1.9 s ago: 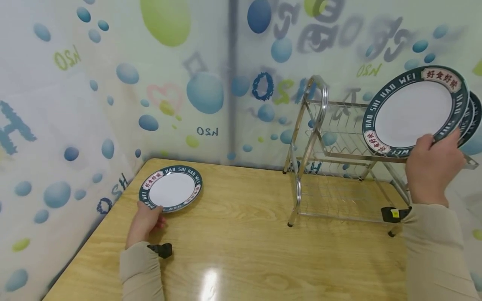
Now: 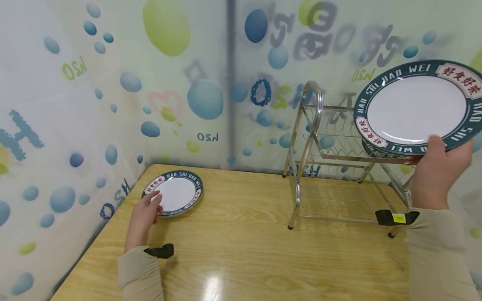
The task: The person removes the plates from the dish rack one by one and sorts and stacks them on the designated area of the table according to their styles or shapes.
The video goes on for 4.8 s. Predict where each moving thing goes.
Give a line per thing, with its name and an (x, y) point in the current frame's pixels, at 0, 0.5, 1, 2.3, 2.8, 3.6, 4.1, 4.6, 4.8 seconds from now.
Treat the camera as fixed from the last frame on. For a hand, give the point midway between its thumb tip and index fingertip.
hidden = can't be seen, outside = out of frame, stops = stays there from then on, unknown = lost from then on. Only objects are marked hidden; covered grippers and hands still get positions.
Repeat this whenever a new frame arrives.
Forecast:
white plate with green lettered rim: (418, 110) (412, 113) (407, 123) (387, 147) (381, 151) (362, 153) (341, 155) (327, 159) (320, 162)
left hand: (153, 192) (162, 189) (169, 184) (181, 175) (194, 175) (206, 175) (222, 178) (227, 182) (229, 182)

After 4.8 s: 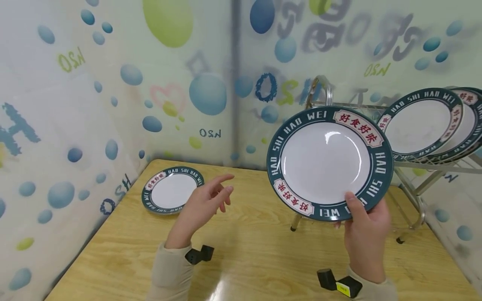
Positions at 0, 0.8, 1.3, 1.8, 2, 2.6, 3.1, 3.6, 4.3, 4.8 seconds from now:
white plate with green lettered rim: (328, 163) (298, 176) (288, 181) (280, 183) (278, 183) (274, 184) (272, 184) (269, 184) (266, 186) (261, 184)
left hand: (230, 182) (238, 188) (240, 191) (236, 191) (236, 186) (235, 184) (232, 182) (229, 180) (226, 182) (221, 177)
right hand: (350, 185) (322, 192) (314, 192) (306, 192) (303, 191) (298, 191) (296, 192) (293, 193) (289, 193) (283, 199)

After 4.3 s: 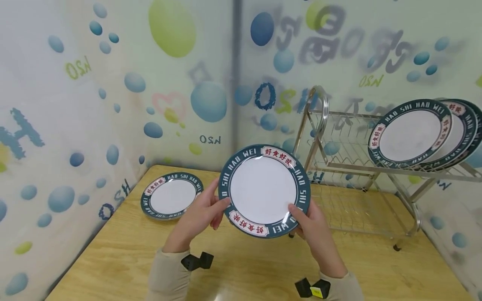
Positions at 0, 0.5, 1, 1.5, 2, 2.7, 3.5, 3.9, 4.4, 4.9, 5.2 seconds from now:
white plate with green lettered rim: (264, 191) (260, 188) (257, 187) (246, 182) (230, 176) (214, 172) (190, 170) (177, 171) (173, 182) (175, 189) (174, 191)
left hand: (226, 186) (221, 182) (217, 180) (208, 177) (192, 175) (177, 175) (157, 178) (141, 181) (138, 188) (141, 196) (140, 198)
right hand: (287, 198) (282, 204) (283, 208) (282, 206) (282, 204) (351, 187) (445, 170) (448, 160) (449, 148) (429, 150) (425, 151)

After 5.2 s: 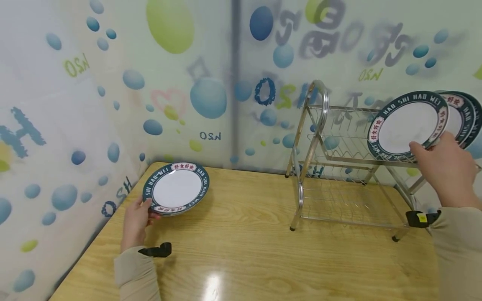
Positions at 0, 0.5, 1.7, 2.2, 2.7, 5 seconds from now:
white plate with green lettered rim: (407, 126) (408, 127) (414, 124) (418, 119) (424, 115) hidden
right hand: (424, 144) (428, 148) (429, 146) (435, 145) (442, 136) unknown

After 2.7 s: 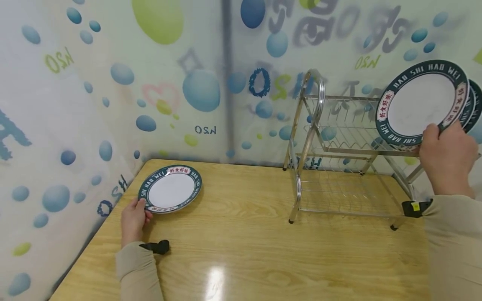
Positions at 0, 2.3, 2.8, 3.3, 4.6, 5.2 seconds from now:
white plate with green lettered rim: (422, 104) hidden hidden (428, 103) (400, 139) (393, 143)
left hand: (134, 198) (136, 187) (136, 179) (135, 174) (158, 165) (172, 165)

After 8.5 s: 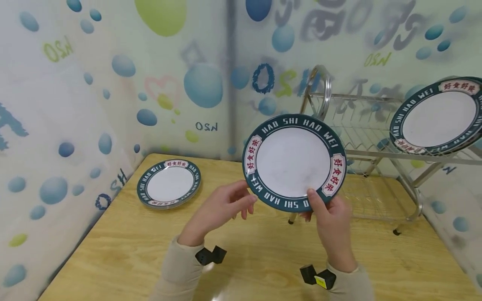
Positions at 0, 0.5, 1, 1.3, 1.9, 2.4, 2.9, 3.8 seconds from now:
white plate with green lettered rim: (294, 163) (288, 164) (285, 165) (284, 165) (280, 165) (276, 166) (268, 168) (264, 170)
left hand: (253, 197) (253, 196) (251, 191) (249, 190) (246, 188) (241, 181) (234, 172) (228, 167)
right hand: (305, 190) (300, 191) (296, 190) (298, 189) (295, 188) (290, 189) (283, 193) (285, 191)

